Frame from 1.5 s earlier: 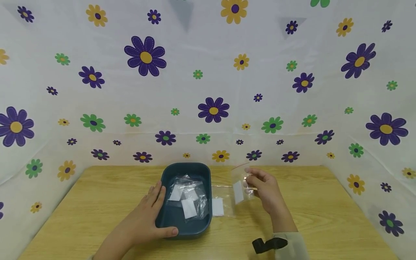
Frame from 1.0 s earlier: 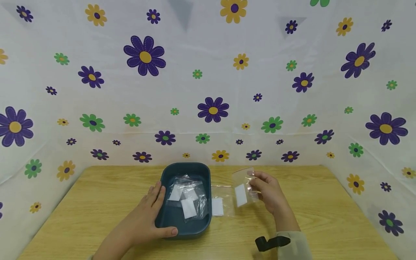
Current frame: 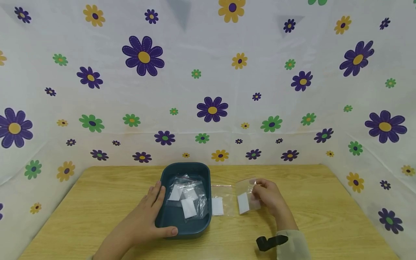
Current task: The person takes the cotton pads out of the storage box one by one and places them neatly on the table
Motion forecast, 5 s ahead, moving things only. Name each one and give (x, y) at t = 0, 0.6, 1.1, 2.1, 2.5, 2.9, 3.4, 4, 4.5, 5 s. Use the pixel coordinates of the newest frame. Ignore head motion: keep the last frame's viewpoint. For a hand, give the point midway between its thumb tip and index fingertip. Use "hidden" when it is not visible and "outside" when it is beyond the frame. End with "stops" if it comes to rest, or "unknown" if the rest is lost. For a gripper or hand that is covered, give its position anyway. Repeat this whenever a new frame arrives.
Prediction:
clear zip bag with white cotton pad: (248, 196) (249, 197) (247, 199) (243, 201) stops
right hand: (244, 183) (246, 186) (246, 188) (246, 190) (246, 189) (245, 182) (228, 178) (204, 182) (188, 178) (180, 180)

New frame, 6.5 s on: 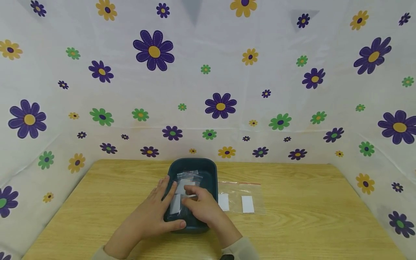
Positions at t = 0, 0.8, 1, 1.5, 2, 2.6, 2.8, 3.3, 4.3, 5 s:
clear zip bag with white cotton pad: (182, 200) (190, 188) (193, 186) (200, 182) (211, 179) (243, 179) (249, 178) (254, 177) (264, 176) (271, 178)
right hand: (178, 188) (186, 179) (193, 172) (199, 174) (210, 168) (240, 168) (243, 168) (249, 167) (258, 164) (264, 165)

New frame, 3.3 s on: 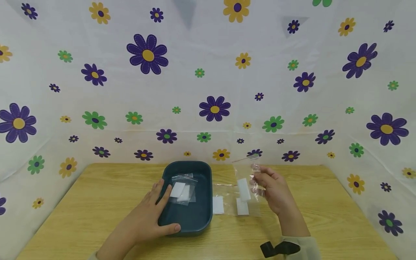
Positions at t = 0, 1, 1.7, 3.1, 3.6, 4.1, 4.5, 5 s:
clear zip bag with white cotton pad: (248, 179) (258, 178) (265, 179) (269, 188) (268, 190) (268, 192) stops
right hand: (243, 169) (252, 166) (258, 167) (262, 175) (262, 177) (262, 179) (265, 182) (266, 183)

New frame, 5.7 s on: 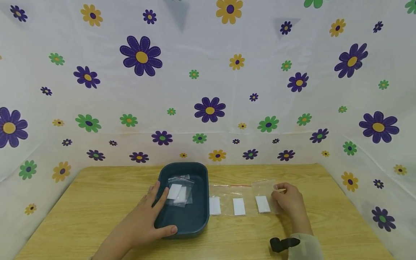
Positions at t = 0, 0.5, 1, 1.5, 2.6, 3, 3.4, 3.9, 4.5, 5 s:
right hand: (264, 188) (265, 190) (264, 192) (265, 192) (255, 183) (241, 179) (231, 180) (218, 182) (212, 182) (204, 179)

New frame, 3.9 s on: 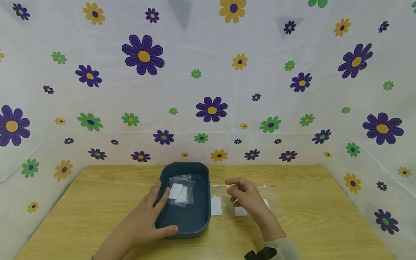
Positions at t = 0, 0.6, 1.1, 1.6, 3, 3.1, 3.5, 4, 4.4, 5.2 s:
right hand: (219, 182) (214, 182) (205, 179) (193, 177) (189, 172) (190, 172) (186, 174) (186, 175) (180, 180) (181, 176)

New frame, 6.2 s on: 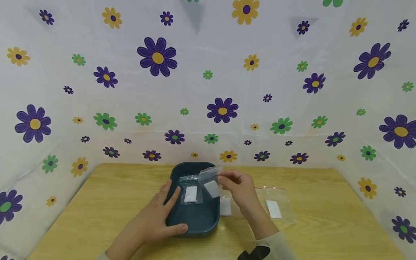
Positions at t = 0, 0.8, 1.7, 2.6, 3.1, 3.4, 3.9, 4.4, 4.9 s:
clear zip bag with white cotton pad: (214, 182) (253, 189) (270, 186) (285, 185) (291, 188) (293, 191) (296, 194) (299, 198) (300, 202)
right hand: (212, 172) (247, 175) (263, 171) (280, 170) (285, 173) (287, 175) (291, 180) (293, 183) (294, 187)

